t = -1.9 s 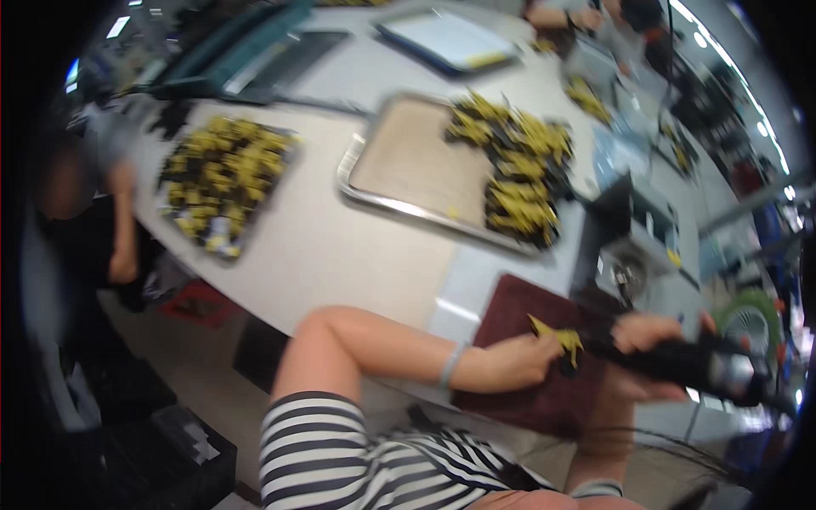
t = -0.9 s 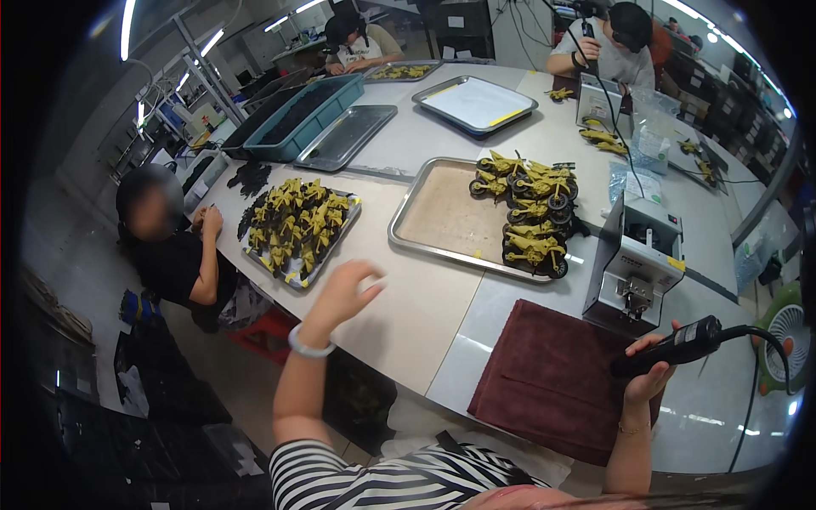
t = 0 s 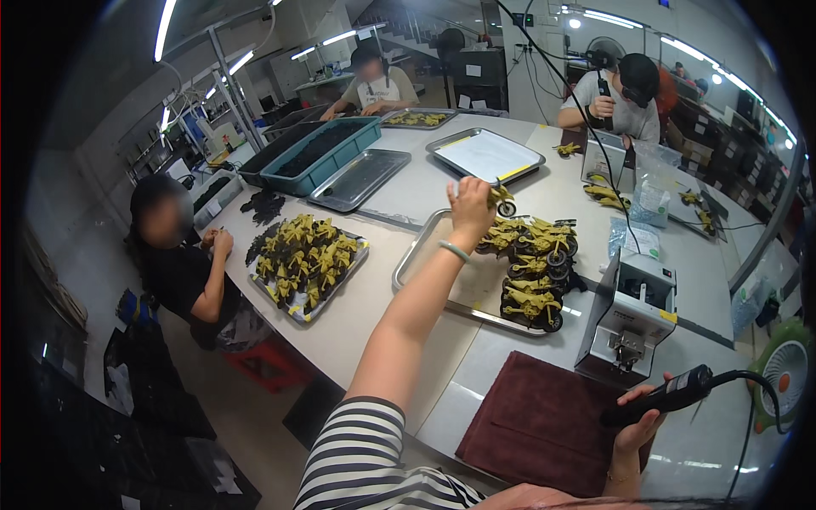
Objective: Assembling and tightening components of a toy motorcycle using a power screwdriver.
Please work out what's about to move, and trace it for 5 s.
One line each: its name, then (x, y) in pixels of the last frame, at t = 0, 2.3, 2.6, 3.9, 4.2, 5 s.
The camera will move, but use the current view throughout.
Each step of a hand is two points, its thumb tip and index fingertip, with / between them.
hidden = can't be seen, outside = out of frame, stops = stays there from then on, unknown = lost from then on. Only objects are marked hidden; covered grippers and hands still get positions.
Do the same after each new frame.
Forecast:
yellow toy motorcycle: (495, 198) (523, 411) (540, 409) (542, 413) (541, 409) (542, 406)
left hand: (493, 211)/(491, 194) outside/(541, 499) (536, 431)/(565, 408) (531, 428)/(566, 396) (532, 429)/(562, 388) (533, 426)/(551, 390)
right hand: (660, 415)/(666, 372) (675, 397)/(678, 365) stops

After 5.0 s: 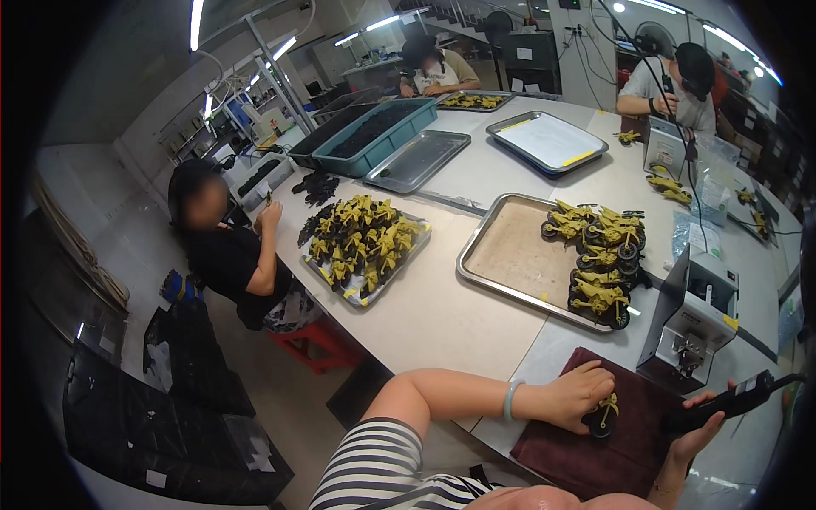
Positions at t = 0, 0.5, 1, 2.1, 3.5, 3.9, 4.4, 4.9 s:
yellow toy motorcycle: (602, 408) (605, 413) (600, 395) (606, 408) (596, 410) (595, 411) (591, 420) (590, 420)
left hand: (586, 427)/(610, 390) (585, 437)/(610, 394) (576, 404)/(601, 378) (574, 421)/(609, 392) (580, 413)/(606, 393) (582, 412)/(603, 397) (575, 416)/(602, 403) (580, 419)/(600, 406)
right hand: (725, 412)/(729, 378) (726, 427)/(733, 392) (723, 417)/(730, 377) (729, 382)/(724, 389) (611, 394)/(611, 390) (612, 402)/(615, 395) (610, 409)/(612, 404) (600, 419)/(611, 407)

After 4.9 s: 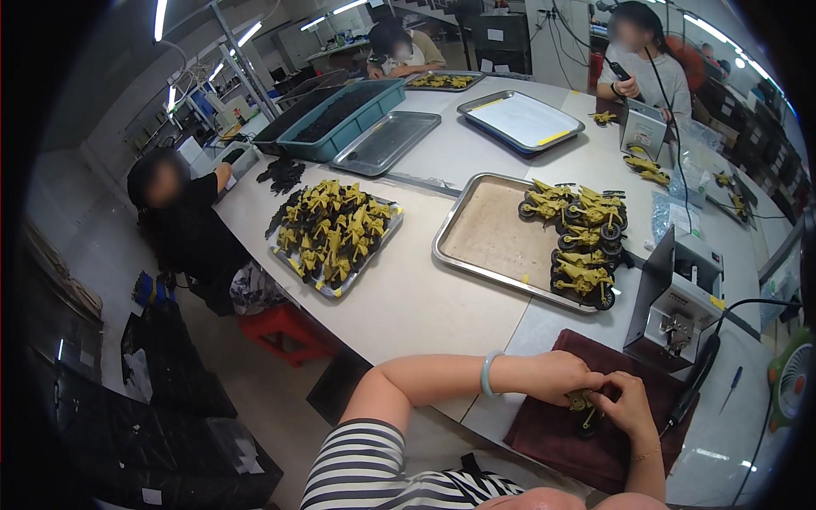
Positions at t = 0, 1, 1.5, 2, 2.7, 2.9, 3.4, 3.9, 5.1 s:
left hand: (571, 401)/(591, 387) (567, 399)/(585, 389) (570, 398)/(589, 391) (568, 395)/(598, 388) (570, 386)/(584, 369) (570, 387)/(584, 370) (561, 398)/(581, 378) stops
right hand: (591, 399)/(601, 387) (612, 394)/(611, 387) (610, 393)/(612, 384) (610, 391)/(611, 380) (616, 381)/(618, 373) (614, 384)/(615, 376) (601, 399)/(603, 392) stops

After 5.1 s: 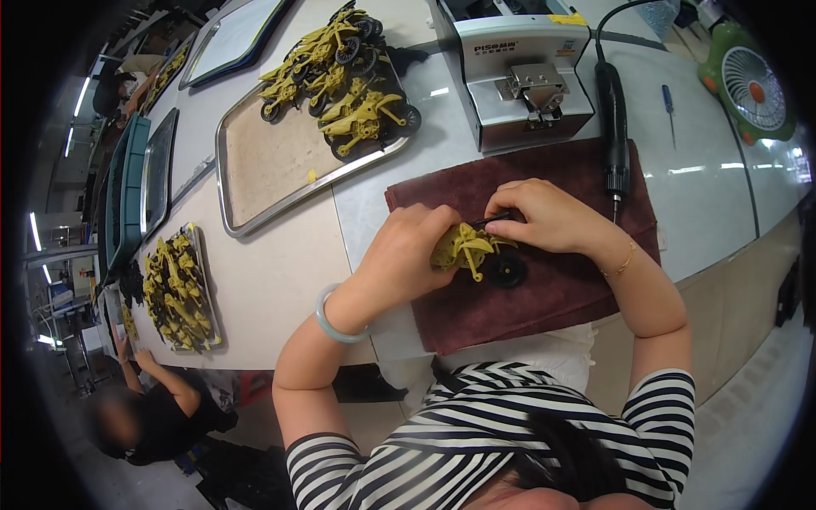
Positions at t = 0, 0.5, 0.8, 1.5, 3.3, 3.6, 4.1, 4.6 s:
yellow toy motorcycle: (469, 249) (463, 245) (450, 228) (455, 224) (480, 201) (475, 198) (476, 197) (485, 191)
left hand: (449, 263)/(453, 225) (446, 264)/(449, 220) (435, 253)/(430, 208) (456, 248)/(440, 195) (454, 202)/(451, 183) stops
right hand: (496, 229)/(495, 217) (490, 226)/(489, 217) (480, 208)/(461, 223) (478, 200)/(462, 215) (515, 171)/(497, 187) (512, 172)/(494, 188) (509, 169)/(492, 185) (508, 163)/(497, 179)

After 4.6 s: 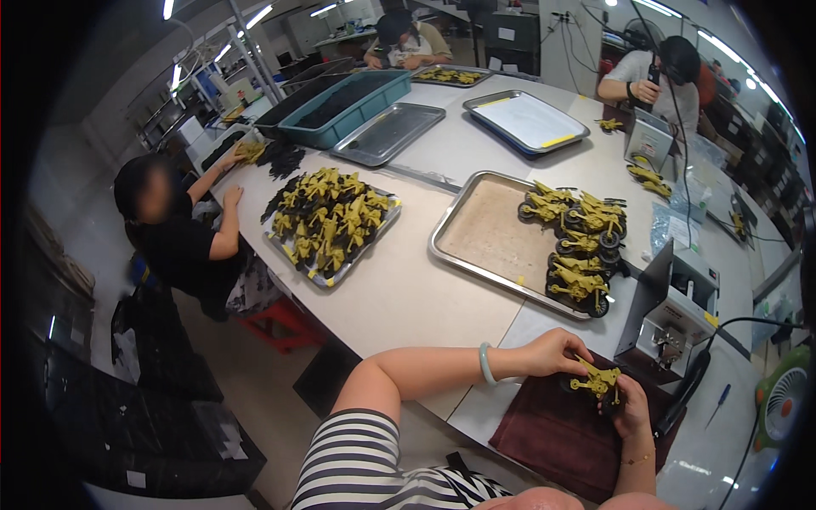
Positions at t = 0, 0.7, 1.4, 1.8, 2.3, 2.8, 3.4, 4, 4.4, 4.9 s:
yellow toy motorcycle: (598, 381) (598, 381) (590, 396) (589, 396) (595, 384) stops
left hand: (582, 372)/(588, 362) (585, 375)/(591, 364) (575, 411)/(592, 387) (568, 403)/(579, 386) (575, 392)/(588, 371) (575, 388)/(587, 365) (578, 397)/(591, 373) (579, 383)/(594, 361) (576, 385)/(594, 367) (572, 391)/(585, 382)
right hand: (621, 376)/(608, 380) (625, 373)/(610, 380) (613, 384)/(599, 391) (608, 384)/(593, 389) (623, 381)/(597, 385) (596, 394)/(591, 383) (594, 400)/(596, 378) (596, 387)/(595, 370) (596, 389)/(595, 374) (594, 390)/(591, 378)

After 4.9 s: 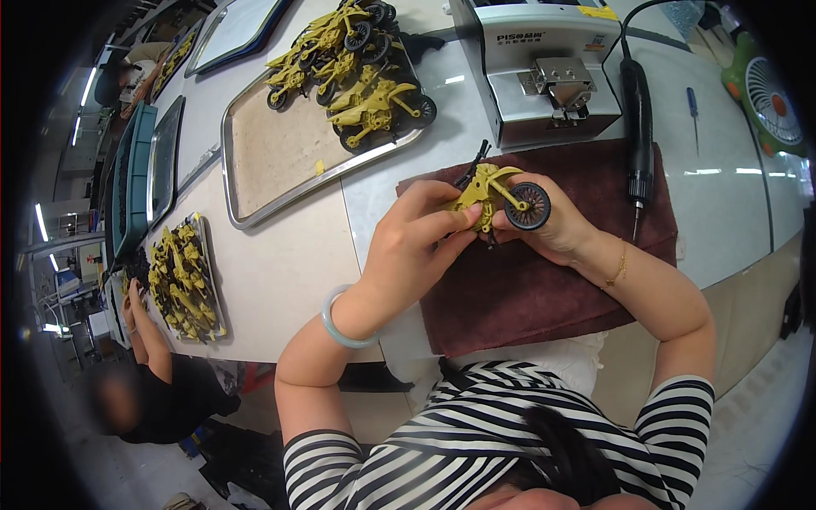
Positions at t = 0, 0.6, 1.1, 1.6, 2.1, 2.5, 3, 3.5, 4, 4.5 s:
yellow toy motorcycle: (488, 195) (475, 198) (491, 202) (496, 205) (493, 206) (497, 199) (499, 200) (502, 209) (502, 216) (505, 234)
left hand: (469, 235)/(472, 216) (451, 236)/(467, 219) (483, 231)/(460, 195) (487, 231)/(472, 204) (488, 231)/(470, 205) (475, 201)/(480, 187) (467, 188)/(482, 183) (480, 203)/(485, 203) (486, 214)/(483, 207) (498, 247)/(487, 233)
right hand: (495, 215)/(484, 198) (527, 184)/(474, 186) (511, 206)/(500, 192) (504, 238)/(506, 200) (507, 204)/(506, 200) (515, 197)/(510, 192) (520, 187)/(514, 187) (521, 185)/(513, 190) (518, 189)/(514, 199) (513, 214)/(516, 220)

